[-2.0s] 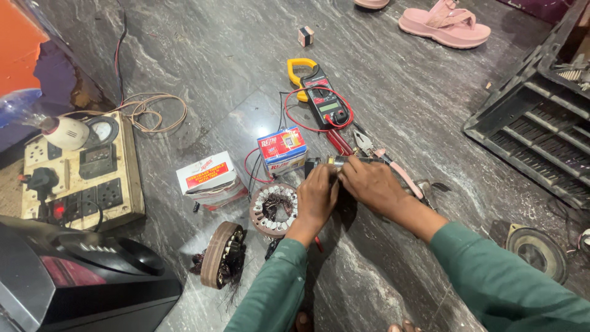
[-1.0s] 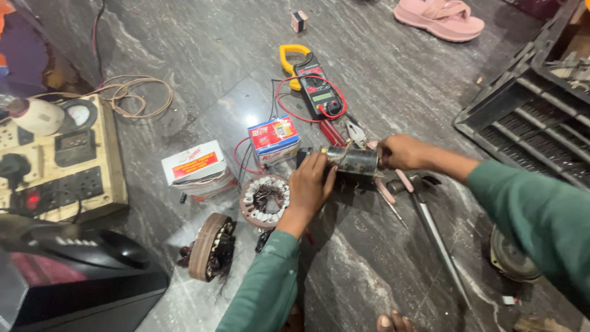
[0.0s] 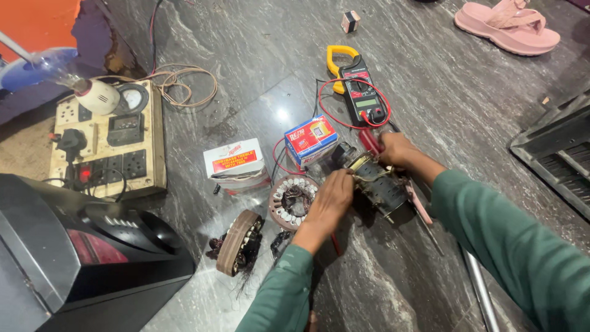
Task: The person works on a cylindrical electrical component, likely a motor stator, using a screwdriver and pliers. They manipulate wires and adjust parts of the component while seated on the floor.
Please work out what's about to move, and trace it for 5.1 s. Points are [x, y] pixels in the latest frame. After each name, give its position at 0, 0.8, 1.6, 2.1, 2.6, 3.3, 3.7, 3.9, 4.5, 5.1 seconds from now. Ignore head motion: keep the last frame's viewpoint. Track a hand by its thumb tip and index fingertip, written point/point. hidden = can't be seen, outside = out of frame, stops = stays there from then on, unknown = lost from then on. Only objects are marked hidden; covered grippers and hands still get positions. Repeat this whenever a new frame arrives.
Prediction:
dark cylindrical motor: [373, 183] [365, 181] [362, 181] [364, 181] [365, 181] [363, 183] [361, 179] [360, 177] [360, 182] [360, 184]
red-handled screwdriver: [372, 145] [456, 126] [432, 149] [439, 149] [434, 152] [434, 139] [433, 141] [435, 141] [429, 143] [427, 142]
left hand: [346, 188]/[350, 180] [357, 154]/[362, 149] [359, 163]/[363, 141] [359, 155]/[359, 146] [359, 154]/[360, 146] [355, 149]/[358, 147] [353, 143]/[357, 143] [358, 147]/[355, 142] [355, 158]/[350, 147] [356, 156]/[349, 147]
right hand: [373, 158]/[377, 143] [460, 109]/[464, 115] [439, 137]/[461, 137] [450, 138]/[474, 140] [442, 139]/[466, 142] [453, 121]/[456, 138] [453, 121]/[450, 124] [454, 131]/[451, 120] [447, 129]/[446, 134] [441, 127]/[443, 136]

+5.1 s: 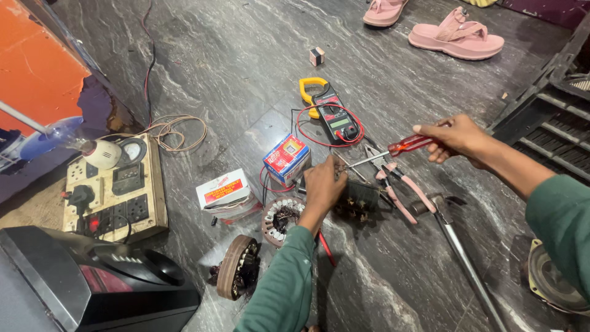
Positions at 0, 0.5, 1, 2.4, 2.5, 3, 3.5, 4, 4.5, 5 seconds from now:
red-handled screwdriver: [399, 148] [400, 150] [400, 156] [383, 147] [395, 145] [404, 148] [405, 148] [407, 149] [406, 152] [403, 147]
left hand: [346, 172]/[338, 164] [346, 173]/[339, 164] [348, 174]/[339, 167] [351, 170]/[344, 163] [348, 168]/[343, 162] [342, 160]/[345, 152] [345, 162]/[351, 162] [346, 163]/[352, 162] [344, 163]/[350, 163] [358, 185]/[344, 163]
right hand: [419, 133]/[425, 141] [425, 134]/[424, 135] [417, 142]/[421, 151] [406, 134]/[406, 136] [423, 130]/[421, 136] [435, 129]/[429, 136] [434, 126]/[429, 137] [437, 128]/[432, 139] [435, 132]/[433, 145] [430, 138]/[427, 135]

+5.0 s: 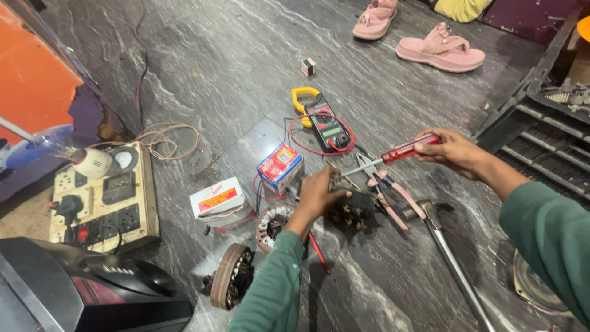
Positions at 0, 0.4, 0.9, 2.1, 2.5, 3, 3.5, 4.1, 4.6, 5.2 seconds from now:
red-handled screwdriver: [393, 155] [394, 158] [392, 159] [389, 163] [388, 163] [389, 170] [393, 168] [392, 171] [389, 160] [387, 155]
left hand: [350, 192]/[336, 171] [349, 195]/[336, 174] [348, 194]/[335, 174] [337, 184]/[331, 177] [334, 184]/[330, 180] [334, 190]/[330, 188] [336, 189]/[331, 187] [335, 188]/[330, 185] [334, 177]/[329, 176] [332, 177]/[328, 175]
right hand: [418, 146]/[416, 143] [420, 151]/[415, 147] [418, 151]/[414, 146] [408, 157]/[412, 157] [407, 156]/[410, 156] [405, 155]/[416, 171] [409, 167]/[411, 155] [410, 172]/[411, 160] [407, 158]/[407, 153] [404, 153]/[406, 133]

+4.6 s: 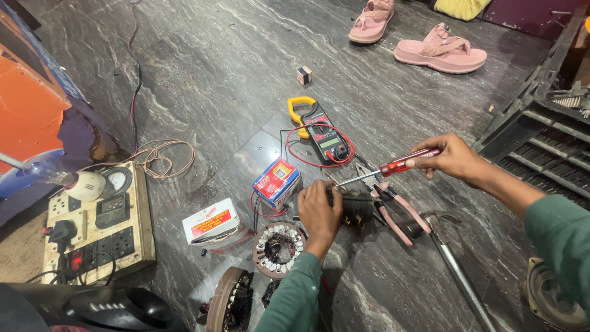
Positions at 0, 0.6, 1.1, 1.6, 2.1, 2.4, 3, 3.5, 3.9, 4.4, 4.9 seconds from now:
dark cylindrical motor: [351, 206] [350, 205] [348, 206] [352, 204] [354, 204] [351, 193] [337, 194] [344, 194] [348, 199] [354, 207] [351, 200]
red-handled screwdriver: [391, 168] [389, 164] [386, 161] [394, 169] [405, 175] [420, 169] stops
left hand: [334, 187]/[330, 186] [333, 187]/[328, 185] [333, 187]/[328, 186] [336, 185]/[332, 183] [341, 187]/[343, 174] [339, 181]/[330, 159] [325, 160]/[323, 156] [333, 202]/[333, 176] [333, 202]/[340, 174] [350, 201]/[357, 182] [341, 209]/[353, 176]
right hand: [410, 164]/[410, 158] [407, 161]/[408, 139] [403, 154]/[402, 146] [414, 151]/[415, 159] [427, 169]/[431, 173] [357, 201]/[355, 172] [351, 198]/[343, 172] [353, 206]/[354, 181] [363, 210]/[372, 179] [380, 194]/[388, 206] [365, 196]/[374, 196]

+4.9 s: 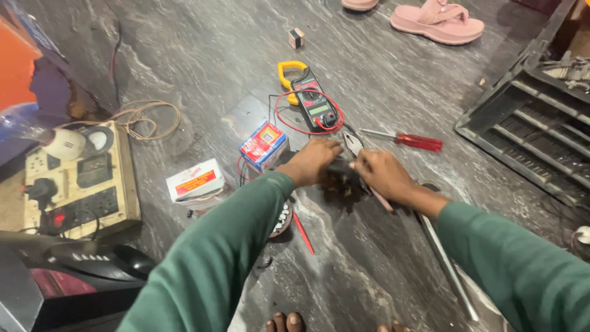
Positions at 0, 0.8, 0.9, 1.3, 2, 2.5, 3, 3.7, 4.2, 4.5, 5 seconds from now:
dark cylindrical motor: [338, 172] [337, 161] [337, 161] [342, 161] [329, 161] [329, 162] [325, 165] [329, 164] [331, 164] [334, 162] [335, 160]
left hand: [329, 180]/[342, 148] [332, 171]/[338, 144] [329, 172]/[339, 150] [331, 172]/[340, 159] [327, 157]/[337, 150] [338, 165]/[342, 152] [309, 156]/[322, 135] [319, 164]/[329, 143] [322, 163]/[321, 143] [322, 161]/[325, 142] [325, 156]/[325, 140]
right hand: [352, 167]/[362, 168] [350, 159]/[348, 161] [353, 159]/[351, 160] [359, 159]/[357, 161] [340, 167]/[338, 158] [341, 171]/[343, 158] [342, 168]/[346, 162] [348, 176]/[352, 166] [350, 176]/[355, 169] [351, 169]/[355, 169] [346, 175]/[353, 166]

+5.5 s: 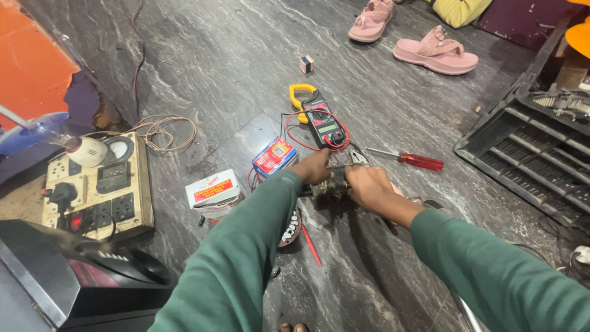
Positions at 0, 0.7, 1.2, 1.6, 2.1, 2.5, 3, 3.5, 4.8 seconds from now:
right hand: [350, 185]/[351, 179] [350, 191]/[357, 185] [353, 188]/[356, 181] [351, 183]/[359, 181] [359, 185]/[360, 184] [356, 187]/[359, 180] [354, 184]/[360, 185] [354, 186]/[358, 180] [362, 189]/[363, 189]

